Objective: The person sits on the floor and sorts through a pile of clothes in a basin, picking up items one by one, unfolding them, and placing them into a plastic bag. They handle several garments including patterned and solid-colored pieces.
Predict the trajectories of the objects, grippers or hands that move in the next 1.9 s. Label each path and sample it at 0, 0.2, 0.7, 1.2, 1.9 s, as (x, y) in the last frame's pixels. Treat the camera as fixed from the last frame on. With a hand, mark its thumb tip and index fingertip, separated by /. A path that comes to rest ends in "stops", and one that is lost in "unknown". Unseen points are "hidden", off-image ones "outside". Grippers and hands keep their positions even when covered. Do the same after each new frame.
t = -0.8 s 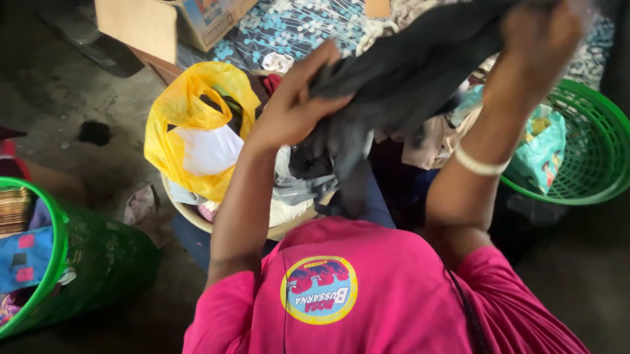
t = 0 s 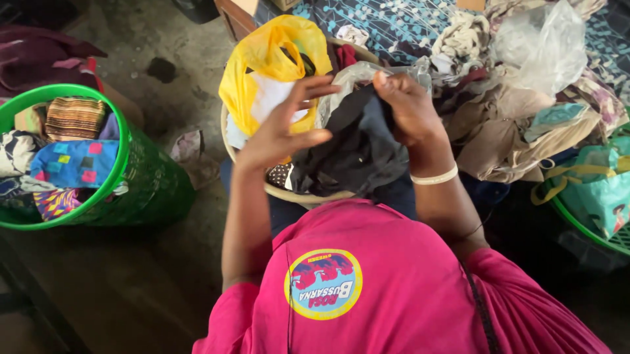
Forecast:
black and dark gray garment: (356, 146) (342, 143) (338, 122) (336, 125) (319, 116)
left hand: (334, 139)/(329, 84) (331, 102)/(335, 108) (313, 99)/(297, 92) (274, 69)/(280, 88) (212, 66)/(237, 66)
right hand: (386, 74)/(385, 106) (371, 82)/(377, 109) (392, 92)/(396, 89) (394, 96)/(396, 94) (414, 98)/(415, 88)

